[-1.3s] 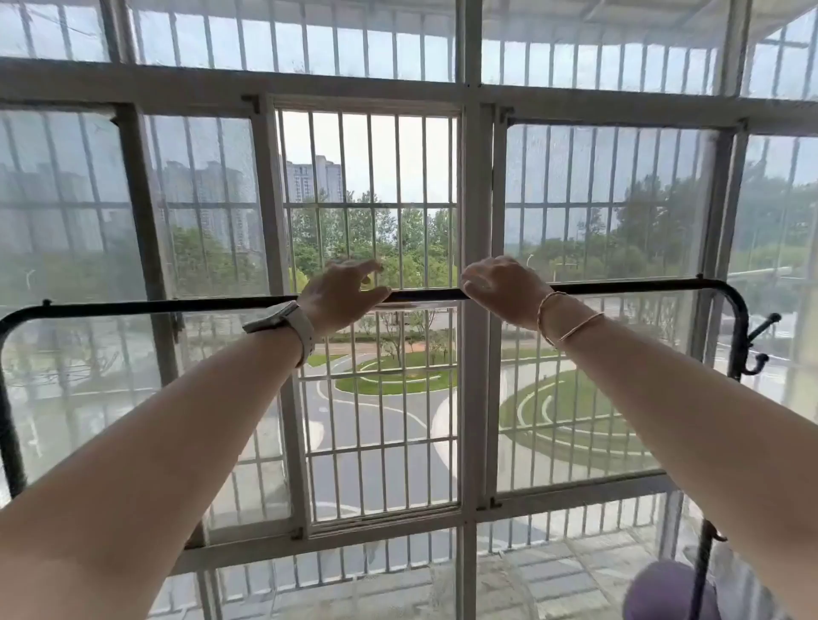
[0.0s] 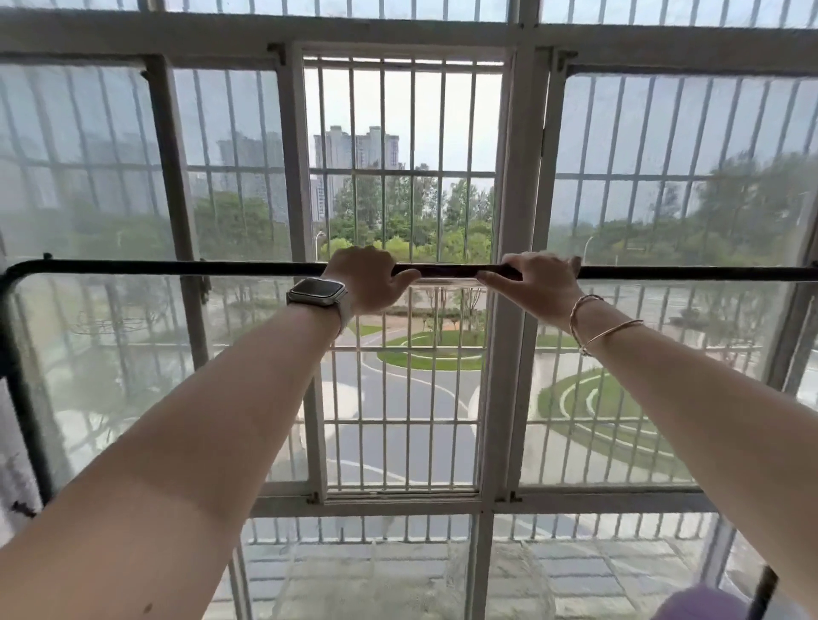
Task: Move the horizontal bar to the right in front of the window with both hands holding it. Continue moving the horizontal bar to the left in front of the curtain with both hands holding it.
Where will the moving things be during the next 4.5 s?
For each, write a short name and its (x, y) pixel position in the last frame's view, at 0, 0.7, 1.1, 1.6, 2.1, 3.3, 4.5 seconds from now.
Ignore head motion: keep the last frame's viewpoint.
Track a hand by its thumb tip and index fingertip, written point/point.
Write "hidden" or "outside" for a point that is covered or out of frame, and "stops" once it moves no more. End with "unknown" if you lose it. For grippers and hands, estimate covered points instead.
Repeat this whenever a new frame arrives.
black metal clothes rack: (441, 271) (439, 272) (380, 270) (246, 275) (17, 288) outside outside
left hand: (419, 272)/(373, 287) (410, 273)/(358, 288) (355, 276)/(300, 290) (228, 283)/(158, 309) outside outside outside
right hand: (481, 270)/(511, 288) (474, 269)/(504, 286) (420, 268)/(450, 286) (303, 271)/(345, 290) (109, 278)/(174, 301) outside outside

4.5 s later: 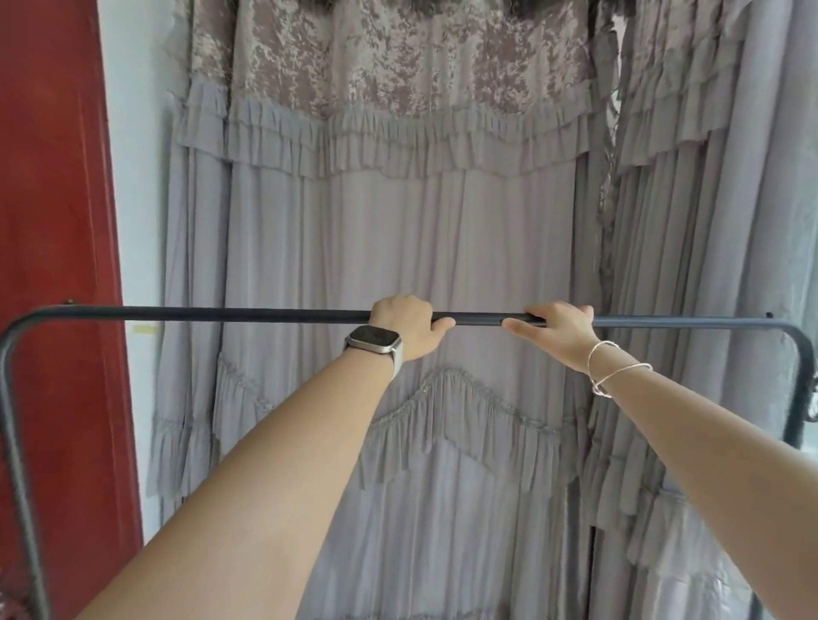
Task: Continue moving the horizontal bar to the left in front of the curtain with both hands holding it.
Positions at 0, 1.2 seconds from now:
black metal clothes rack: (441, 318) (473, 314)
left hand: (449, 317)/(413, 331) (410, 312)/(408, 308)
right hand: (506, 317)/(542, 336) (453, 318)/(463, 320)

